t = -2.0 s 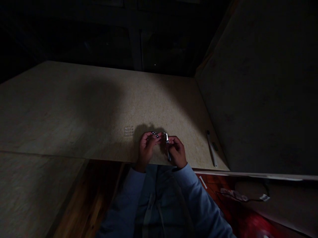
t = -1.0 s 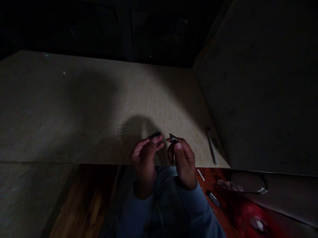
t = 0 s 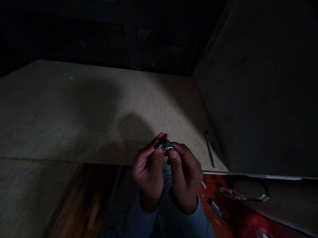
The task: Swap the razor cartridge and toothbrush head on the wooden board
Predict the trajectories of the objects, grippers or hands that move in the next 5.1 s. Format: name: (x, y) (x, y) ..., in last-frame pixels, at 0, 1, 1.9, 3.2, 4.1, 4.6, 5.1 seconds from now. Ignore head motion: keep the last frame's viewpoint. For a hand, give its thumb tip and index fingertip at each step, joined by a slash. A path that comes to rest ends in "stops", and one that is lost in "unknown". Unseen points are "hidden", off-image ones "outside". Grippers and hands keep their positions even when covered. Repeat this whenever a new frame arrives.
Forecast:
silver razor handle: (169, 147) (170, 148) (167, 152) (167, 152) (168, 153) (168, 151) (168, 156)
dark razor cartridge: (161, 141) (164, 144) (161, 148) (160, 149) (162, 150) (163, 149) (162, 155)
left hand: (160, 149)/(158, 148) (158, 152)/(162, 146) (157, 156)/(155, 140) (160, 158)/(157, 143) (163, 160)/(161, 149) (165, 156)/(163, 147) (163, 163)/(157, 144)
right hand: (170, 155)/(166, 146) (171, 156)/(165, 145) (169, 159)/(163, 148) (167, 160)/(164, 148) (168, 159)/(161, 150) (169, 156)/(163, 148) (167, 161)/(166, 153)

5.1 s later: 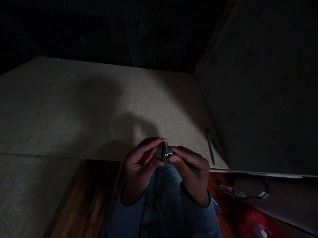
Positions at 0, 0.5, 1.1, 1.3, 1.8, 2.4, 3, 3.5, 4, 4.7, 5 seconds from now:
silver razor handle: (169, 153) (170, 158) (171, 153) (171, 152) (179, 152) (210, 157) (208, 152) (203, 136) (199, 137) (200, 141) (200, 141)
dark razor cartridge: (163, 151) (163, 156) (165, 152) (164, 151) (173, 149) (212, 141) (201, 141) (199, 130) stops
clear plastic cartridge tray: (128, 130) (128, 130) (128, 130) (128, 130) (128, 130) (128, 130) (128, 130) (128, 130) (128, 130) (124, 133) (146, 139)
left hand: (164, 159)/(159, 141) (166, 165)/(161, 143) (165, 159)/(161, 138) (164, 158)/(160, 137) (163, 155)/(159, 136) (166, 143)/(164, 139) (160, 142)/(162, 140) (159, 143)/(161, 140) (157, 143)/(160, 141) (132, 134)/(127, 124) (153, 142)/(149, 128)
right hand: (168, 158)/(168, 149) (168, 164)/(168, 154) (168, 157)/(170, 149) (168, 157)/(169, 149) (175, 155)/(175, 149) (216, 147)/(204, 144) (206, 153)/(202, 147) (200, 137)/(198, 134) (202, 139)/(200, 138) (183, 167)/(178, 165) (187, 165)/(181, 162)

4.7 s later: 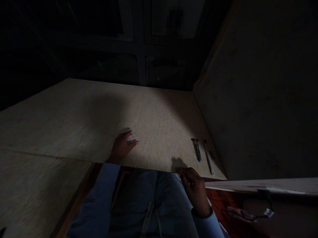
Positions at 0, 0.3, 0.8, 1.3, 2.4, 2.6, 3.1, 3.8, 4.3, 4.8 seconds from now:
clear plastic cartridge tray: (132, 139) (148, 141) (192, 156) (209, 162) (203, 151) (203, 151) (202, 149) stops
left hand: (137, 142)/(133, 133) (155, 149)/(152, 136) (187, 159)/(192, 148) (200, 170)/(202, 155) (186, 161)/(189, 162) (186, 161)/(189, 163) (186, 161)/(189, 163) (186, 161)/(189, 163) (185, 161)/(189, 163) (183, 159)/(187, 159)
right hand: (181, 172)/(177, 171) (184, 170)/(180, 168) (192, 161)/(192, 155) (204, 162)/(206, 160) (201, 149)/(203, 151) (201, 149)/(203, 150) (199, 151)/(200, 149) (198, 157)/(196, 155) (198, 156)/(195, 152) (192, 163)/(187, 159)

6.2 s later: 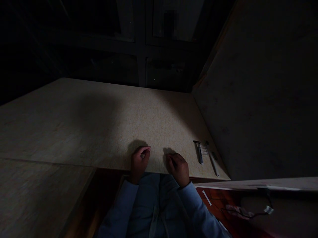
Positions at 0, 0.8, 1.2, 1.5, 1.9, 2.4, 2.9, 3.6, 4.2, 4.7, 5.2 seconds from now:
right hand: (169, 158)/(166, 157) (169, 158)/(165, 158) (169, 158)/(165, 158) (169, 158)/(165, 157) (169, 158)/(165, 157) (169, 158)/(165, 157) (169, 158)/(165, 157) (168, 158)/(165, 157) (169, 158)/(165, 157) (188, 164)/(183, 162) (218, 158)/(213, 152)

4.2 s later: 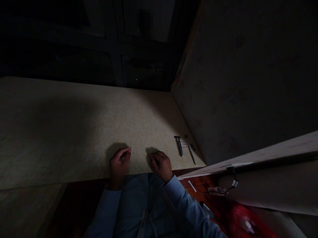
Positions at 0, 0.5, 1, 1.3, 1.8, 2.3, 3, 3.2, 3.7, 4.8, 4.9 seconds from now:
right hand: (151, 157)/(148, 157) (169, 160)/(165, 159) (196, 150)/(191, 145) (198, 151)/(189, 142) (197, 151)/(189, 144) (194, 149)/(190, 137) (185, 144)/(186, 138) (186, 145)/(186, 140) (185, 146)/(182, 146) (186, 145)/(187, 141) (185, 144)/(186, 141)

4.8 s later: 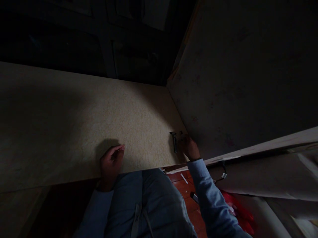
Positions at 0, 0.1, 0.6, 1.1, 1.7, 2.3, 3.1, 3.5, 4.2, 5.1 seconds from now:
silver razor handle: (174, 143) (174, 143) (171, 141) (143, 144) (108, 147) (90, 153) (91, 154) (90, 154) stops
dark razor cartridge: (173, 133) (173, 133) (169, 133) (142, 136) (108, 138) (93, 140) stops
clear plastic cartridge tray: (179, 140) (179, 140) (175, 140) (148, 142) (114, 144) (99, 147) stops
toothbrush with dark bristles: (183, 145) (183, 146) (179, 143) (152, 141) (118, 142) (109, 151) stops
left hand: (123, 149)/(124, 147) (124, 149)/(124, 147) (124, 149)/(124, 147) (123, 149)/(124, 147) (107, 153)/(109, 149) (90, 156)/(94, 150) (91, 158)/(92, 150) (90, 158)/(89, 151) (143, 152)/(147, 149) (92, 153)/(91, 148)
right hand: (181, 141)/(182, 137) (180, 140)/(181, 137) (171, 141)/(176, 135) (143, 145)/(149, 135) (113, 145)/(116, 135) (113, 148)/(107, 149) (114, 156)/(105, 156) (123, 157)/(114, 156) (160, 143)/(155, 142) (160, 143)/(157, 142)

